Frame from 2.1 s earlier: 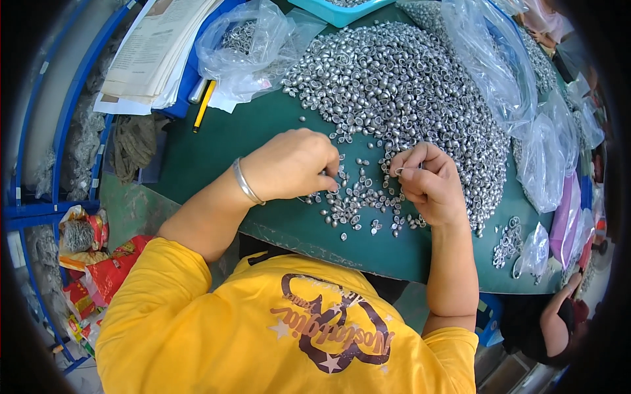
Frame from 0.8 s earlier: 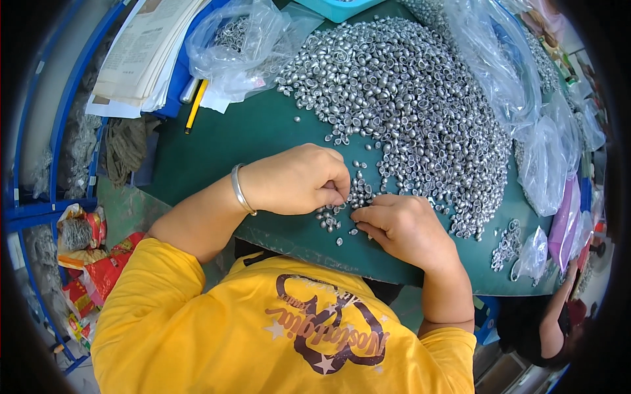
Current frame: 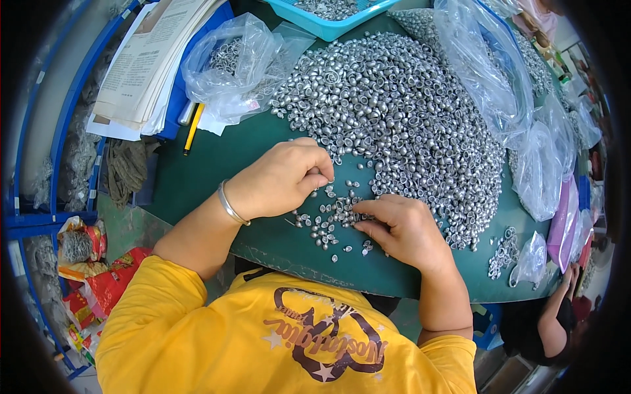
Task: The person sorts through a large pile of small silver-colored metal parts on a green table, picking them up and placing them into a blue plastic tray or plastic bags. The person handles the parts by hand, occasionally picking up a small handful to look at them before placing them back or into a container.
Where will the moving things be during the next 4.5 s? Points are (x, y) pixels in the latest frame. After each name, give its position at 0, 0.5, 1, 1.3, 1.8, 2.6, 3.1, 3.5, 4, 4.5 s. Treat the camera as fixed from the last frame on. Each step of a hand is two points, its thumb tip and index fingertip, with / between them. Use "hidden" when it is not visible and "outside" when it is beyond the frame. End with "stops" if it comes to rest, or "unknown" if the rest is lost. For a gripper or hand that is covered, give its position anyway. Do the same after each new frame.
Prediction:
handful of silver oval rings: (324, 195) (324, 193) (324, 191) (324, 191) (335, 182) (354, 165) (354, 171) (354, 174) (362, 180) (369, 185)
small bunch of silver metal rings: hidden (405, 210) (392, 213) (391, 211) hidden hidden hidden (430, 196) hidden hidden
left hand: (324, 183)/(327, 179) (335, 204)/(341, 199) (346, 210)/(351, 203) (347, 208)/(349, 202) (329, 1)/(337, 5) (342, 152)/(379, 124) (357, 147)/(384, 130) (330, 120)/(388, 134) unknown
right hand: (365, 222)/(366, 213) (401, 199)/(396, 199) (359, 213)/(362, 203) (361, 208)/(363, 201) (389, 180)/(374, 184) (381, 193)/(384, 183) (383, 194)/(384, 185) (434, 170)/(416, 164) (372, 203)/(375, 184) (421, 176)/(409, 167)

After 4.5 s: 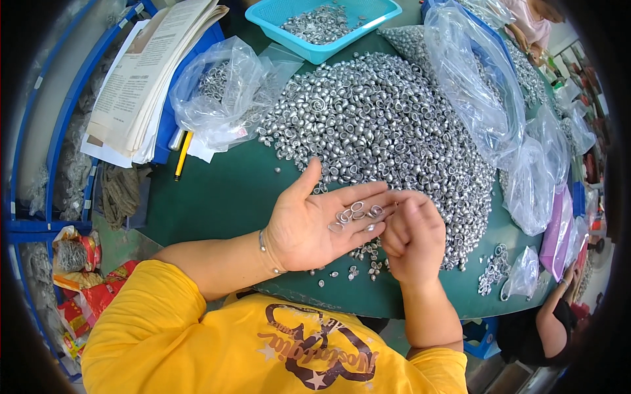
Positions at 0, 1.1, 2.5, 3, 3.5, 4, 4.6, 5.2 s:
handful of silver oval rings: (355, 214) (360, 239) hidden hidden hidden hidden hidden hidden
small silver metal piece: hidden hidden hidden hidden hidden hidden (355, 195) (368, 201)
left hand: (317, 155)/(385, 188) (347, 186)/(394, 214) (211, 60)/(213, 50) (228, 67)/(228, 50) (334, 202)/(338, 200) (339, 213)/(336, 212) (335, 197)/(349, 190) (320, 170)/(329, 169)
right hand: (407, 203)/(395, 195) (465, 211)/(432, 169) (415, 210)/(412, 203) (431, 197)/(430, 186) (405, 251)/(407, 245) (397, 246)/(401, 243) (362, 204)/(358, 188) (371, 204)/(367, 192)

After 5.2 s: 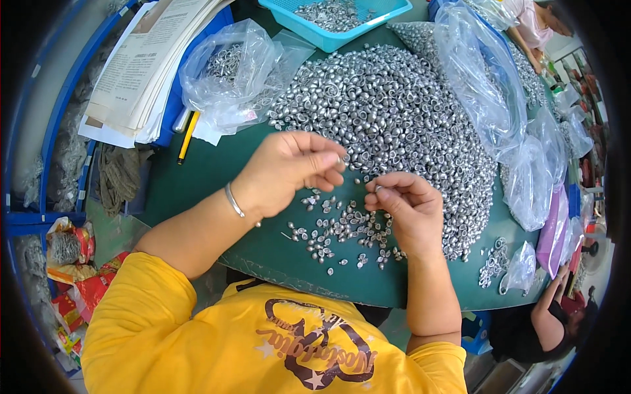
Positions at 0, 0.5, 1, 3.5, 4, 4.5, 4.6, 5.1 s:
left hand: (333, 156)/(340, 155) (309, 178)/(313, 171) (325, 174)/(329, 172) (233, 232)/(235, 221) (235, 227)/(233, 213) (251, 218)/(240, 207) (253, 212)/(240, 201) (179, 286)/(173, 283)
right hand: (381, 191)/(377, 180) (379, 194)/(375, 188) (373, 192)/(371, 186) (430, 293)/(434, 289) unknown

